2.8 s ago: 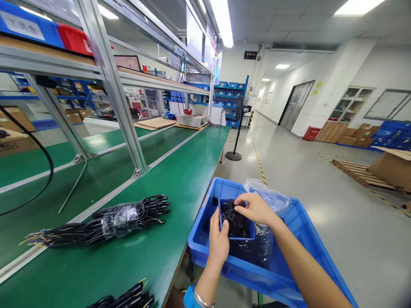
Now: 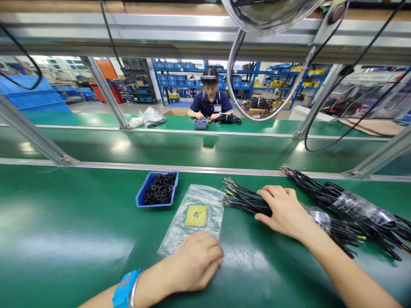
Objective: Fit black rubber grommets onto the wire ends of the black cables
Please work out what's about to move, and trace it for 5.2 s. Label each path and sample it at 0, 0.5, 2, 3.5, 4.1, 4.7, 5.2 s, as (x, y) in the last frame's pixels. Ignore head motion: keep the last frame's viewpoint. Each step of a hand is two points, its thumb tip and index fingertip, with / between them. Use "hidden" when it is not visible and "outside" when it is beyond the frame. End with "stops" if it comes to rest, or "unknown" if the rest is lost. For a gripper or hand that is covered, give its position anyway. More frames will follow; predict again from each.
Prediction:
wrapped bundle of black cables: (305, 219) (296, 220) (292, 219) stops
black rubber grommet: hidden hidden (176, 189) (179, 215) (180, 216) (179, 217) (195, 216)
left hand: (218, 257)/(220, 260) (169, 187)/(172, 180) (177, 193)/(178, 191) (177, 215)/(176, 221) (178, 216)/(176, 221) (179, 216)/(177, 220) (196, 220)/(201, 219)
right hand: (259, 212)/(258, 199) (250, 206)/(248, 210) (232, 221)/(229, 217) (215, 216)/(214, 221) (212, 220)/(213, 224) (208, 229)/(214, 236) (206, 240)/(204, 243)

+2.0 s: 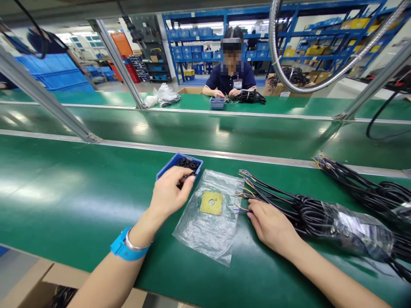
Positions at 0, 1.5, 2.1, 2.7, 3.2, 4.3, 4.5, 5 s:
yellow square sponge pad: (211, 203) (215, 210) (215, 210) (214, 211) (221, 206) stops
black rubber grommet: (191, 175) (195, 201) (196, 202) (195, 203) (213, 207) (233, 216) (248, 212) (253, 217)
black cable with colored wire ends: hidden hidden hidden hidden (256, 207) (262, 212) (270, 219) (271, 225)
left hand: (193, 179)/(194, 177) (193, 201)/(191, 206) (193, 202)/(192, 207) (195, 202)/(192, 206) (214, 212)/(219, 211) (230, 214)/(227, 218) (249, 210)/(239, 214) (254, 220)/(252, 211)
right hand: (252, 213)/(249, 209) (233, 205)/(231, 211) (230, 210)/(230, 214) (225, 219)/(231, 226) (225, 235)/(222, 236) (268, 219)/(262, 214) (274, 225)/(268, 220) (275, 229)/(266, 226)

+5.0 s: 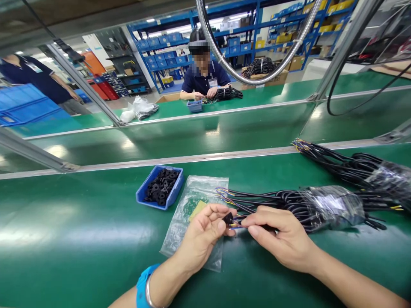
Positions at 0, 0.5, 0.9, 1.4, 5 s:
black rubber grommet: (228, 220) (225, 224) (231, 227) (232, 227) hidden
left hand: (228, 223)/(228, 213) (225, 230)/(225, 217) (232, 237)/(228, 221) (234, 239)/(228, 226) unknown

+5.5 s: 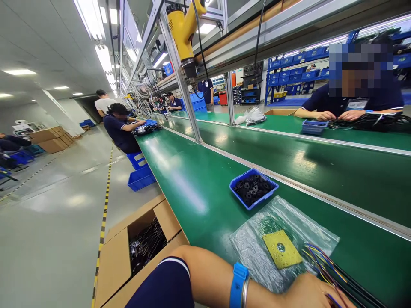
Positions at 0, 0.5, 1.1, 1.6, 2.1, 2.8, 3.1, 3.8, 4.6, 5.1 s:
black rubber grommet: hidden hidden hidden hidden hidden hidden hidden (260, 195) (329, 288) outside

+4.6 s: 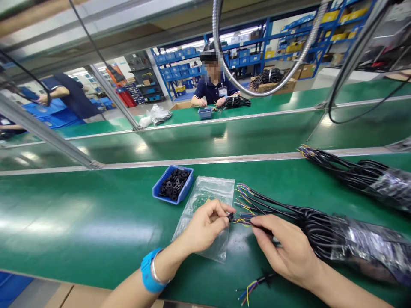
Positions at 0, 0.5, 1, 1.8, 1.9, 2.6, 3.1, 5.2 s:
black rubber grommet: (230, 216) (240, 226) (242, 228) (255, 228) (256, 227) (265, 232) (268, 237) hidden
black cable with colored wire ends: (252, 223) (249, 225) (247, 223) (257, 224) (259, 223) (260, 223) (264, 226) hidden
left hand: (228, 218)/(224, 220) (240, 232)/(240, 220) (245, 240)/(239, 221) (259, 233)/(257, 221) (261, 234)/(259, 222) (276, 244)/(270, 227) (277, 249)/(271, 230) unknown
right hand: (259, 231)/(251, 224) (253, 229)/(245, 225) (252, 234)/(246, 228) (271, 236)/(265, 229) (271, 236)/(265, 230) (272, 237)/(271, 246) (277, 241)/(273, 250) (267, 229)/(263, 233)

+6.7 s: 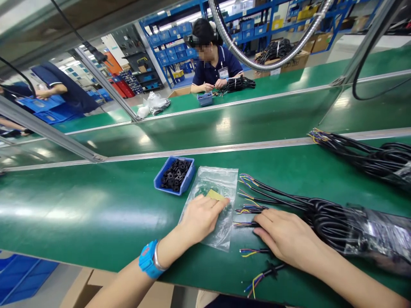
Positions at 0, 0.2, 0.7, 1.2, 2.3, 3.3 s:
black rubber grommet: hidden (225, 202) (238, 213) (238, 224) (252, 222) (263, 227)
black cable with colored wire ends: (254, 224) (252, 221) (251, 216) (246, 224) (258, 222) (266, 229)
left hand: (217, 208)/(228, 200) (223, 204)/(230, 191) (239, 221)/(241, 207) (236, 234)/(238, 218) (254, 232)/(247, 214) (266, 231)/(265, 216)
right hand: (259, 227)/(258, 228) (261, 224)/(250, 217) (263, 226)/(250, 219) (255, 228)/(246, 220) (268, 227)/(263, 225) (273, 232)/(271, 237)

